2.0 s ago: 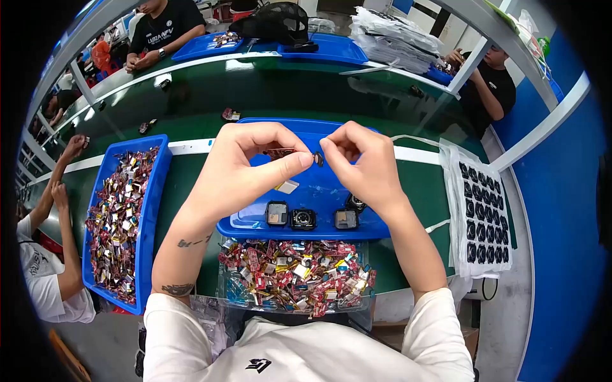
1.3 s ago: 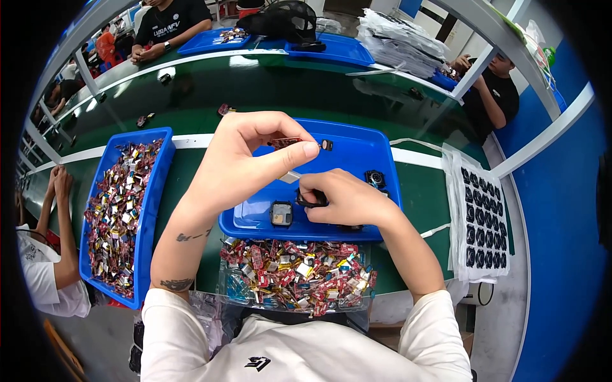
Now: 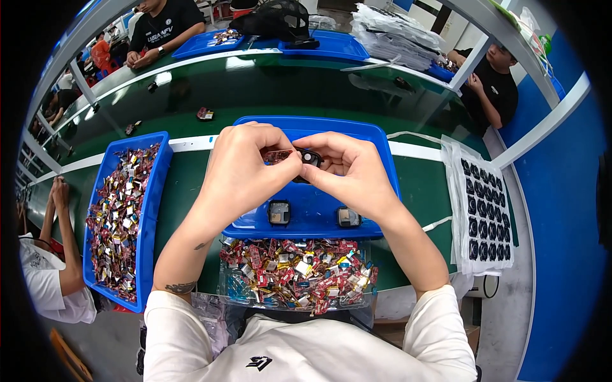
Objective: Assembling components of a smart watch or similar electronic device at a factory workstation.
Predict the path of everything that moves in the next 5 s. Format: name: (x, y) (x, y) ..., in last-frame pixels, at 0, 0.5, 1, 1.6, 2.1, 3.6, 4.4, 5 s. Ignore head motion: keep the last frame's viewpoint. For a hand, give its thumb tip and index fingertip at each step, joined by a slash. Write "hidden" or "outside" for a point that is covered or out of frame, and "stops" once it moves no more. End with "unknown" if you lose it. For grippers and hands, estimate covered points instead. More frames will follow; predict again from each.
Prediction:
black watch case: (308, 160) (308, 161) (313, 151) (328, 136) (317, 102) hidden (248, 103) (248, 103)
red circuit board with battery: (277, 156) (279, 156) (286, 151) (315, 136) (309, 101) hidden (242, 101) (242, 101)
red circuit board with battery: hidden hidden hidden hidden hidden hidden (329, 159) (333, 140)
left hand: (295, 157)/(286, 155) (294, 155)/(288, 155) (294, 152)/(286, 146) (309, 143)/(304, 142) (307, 101)/(299, 105) (293, 103)/(283, 122) (309, 161)/(300, 152) (305, 162)/(305, 140)
right hand: (303, 165)/(297, 143) (310, 160)/(300, 142) (318, 146)/(313, 134) (325, 145)/(325, 131) (491, 321)/(471, 308) (276, 258)/(259, 255) (330, 141)/(329, 140) (340, 147)/(342, 141)

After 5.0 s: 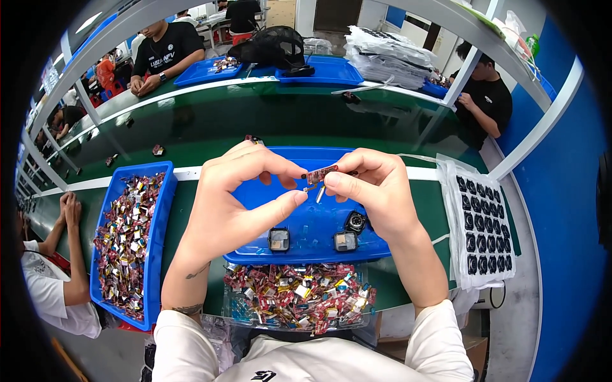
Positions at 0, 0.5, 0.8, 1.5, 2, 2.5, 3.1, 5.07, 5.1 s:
black watch case: (279, 240) (279, 240) (279, 240) (279, 240) (279, 240) (279, 240) (302, 205) (329, 167) (329, 167)
red circuit board with battery: (321, 175) (301, 178) (286, 183) (283, 182) (282, 179) (288, 173) (281, 171) (317, 169) (316, 168)
left hand: (296, 196)/(295, 177) (293, 187)/(288, 177) (302, 183)/(297, 174) (305, 188)/(300, 189) (304, 191)/(299, 190) (301, 190)/(296, 189) (295, 183)/(289, 184) (306, 179)/(303, 175) (305, 176)/(302, 173)
right hand: (328, 180)/(330, 175) (316, 193)/(312, 172) (324, 178)/(319, 163) (316, 181)/(312, 183) (318, 180)/(319, 191) (305, 212)/(288, 197) (293, 199)/(286, 183) (323, 172)/(324, 161) (322, 173)/(324, 161)

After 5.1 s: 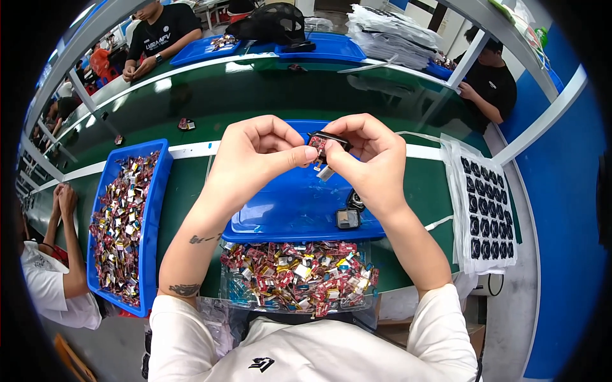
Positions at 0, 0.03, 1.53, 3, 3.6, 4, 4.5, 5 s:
black watch case: (332, 142) (332, 142) (263, 118) stops
red circuit board with battery: (318, 144) (318, 144) (257, 117) stops
red circuit board with battery: hidden hidden hidden (315, 148) (317, 157) (308, 163) (297, 164) (286, 164)
left hand: (309, 150)/(306, 146) (308, 147)/(304, 144) (311, 263)/(324, 255) (307, 163)/(302, 156) (315, 164)/(305, 156) (313, 168)/(309, 159) (314, 171)/(312, 166) (311, 167)/(310, 166)
right hand: (327, 143)/(329, 131) (327, 144)/(329, 131) (334, 163)/(326, 154) (323, 155)/(322, 139) (331, 158)/(339, 150) (328, 167)/(324, 155) (333, 159)/(331, 149) (330, 158)/(331, 163)

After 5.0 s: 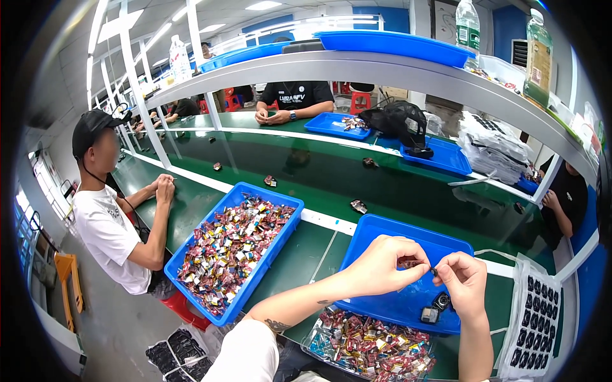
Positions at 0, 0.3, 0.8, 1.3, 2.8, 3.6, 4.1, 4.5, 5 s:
black watch case: (429, 315) (429, 315) (431, 314) (424, 279) (444, 259) (428, 223) (403, 213) (407, 218) (418, 232)
red circuit board with battery: (408, 263) (414, 271) (403, 249) (408, 248) (434, 258) (420, 215) (399, 210) (403, 216) (415, 229)
left hand: (426, 270)/(424, 269) (430, 280)/(429, 279) (418, 256)/(414, 254) (419, 253)/(414, 255) (423, 265)/(423, 257) (417, 216)/(413, 219) (402, 211)/(391, 206) (423, 216)/(406, 226) (424, 263)/(411, 262)
right hand: (439, 266)/(437, 270) (442, 269)/(442, 272) (429, 309)/(427, 292) (428, 284)/(421, 265) (444, 253)/(444, 244) (475, 245)/(475, 235) (452, 284)/(452, 274) (391, 335)/(397, 325) (391, 335)/(397, 326)

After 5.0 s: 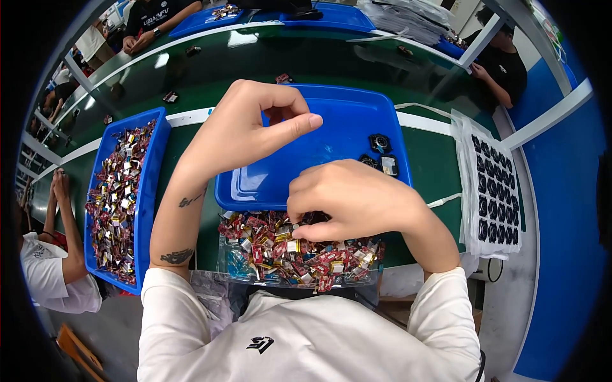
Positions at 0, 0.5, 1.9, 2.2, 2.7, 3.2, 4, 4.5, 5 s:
black watch case: (380, 143) (380, 143) hidden hidden hidden (377, 143) (333, 116) (319, 117) (315, 118)
red circuit board with battery: hidden (316, 128) (298, 113) (284, 109) (289, 114) (285, 119) (277, 109) (278, 113) (277, 116)
left hand: (313, 119)/(296, 124) (305, 148)/(307, 128) (304, 124)/(299, 110) (311, 124)/(309, 116) (319, 124)/(316, 123) (318, 131)/(312, 131) (309, 114)/(306, 114) (302, 109)/(299, 107) (298, 113)/(296, 113)
right hand: (306, 231)/(311, 217) (335, 142)/(336, 135) (338, 118)/(332, 109) (338, 114)/(337, 103) (333, 121)/(333, 126) (381, 147)/(370, 119) (331, 98)/(321, 87) (310, 119)/(309, 94) (310, 120)/(307, 97)

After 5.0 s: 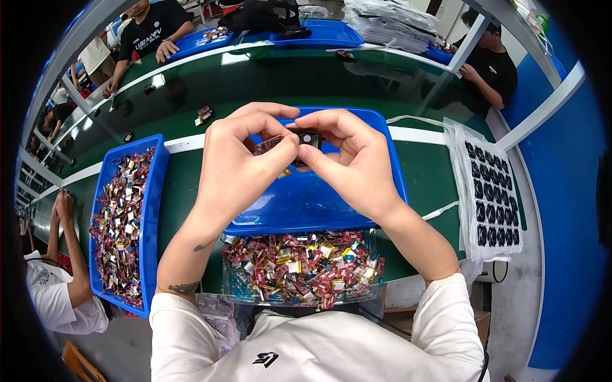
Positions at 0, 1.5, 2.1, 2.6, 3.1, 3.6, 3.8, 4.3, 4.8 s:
black watch case: (307, 145) (346, 134) (331, 128) (333, 119) (288, 93) (278, 101) stops
red circuit board with battery: (271, 144) (338, 137) (322, 130) (322, 120) (283, 93) (273, 101) stops
left hand: (291, 139)/(289, 140) (323, 148)/(321, 148) (315, 135)/(302, 130) (321, 123)/(313, 121) (287, 92)/(275, 93) (330, 160)/(315, 162) (332, 268)/(329, 250) (340, 254)/(343, 247) (360, 200)/(373, 185)
right hand: (302, 146)/(299, 123) (346, 133)/(347, 122) (329, 135)/(332, 117) (336, 117)/(337, 100) (388, 87)/(382, 79) (352, 124)/(352, 128) (342, 143)/(348, 140) (336, 184)/(332, 167) (370, 169)/(361, 176)

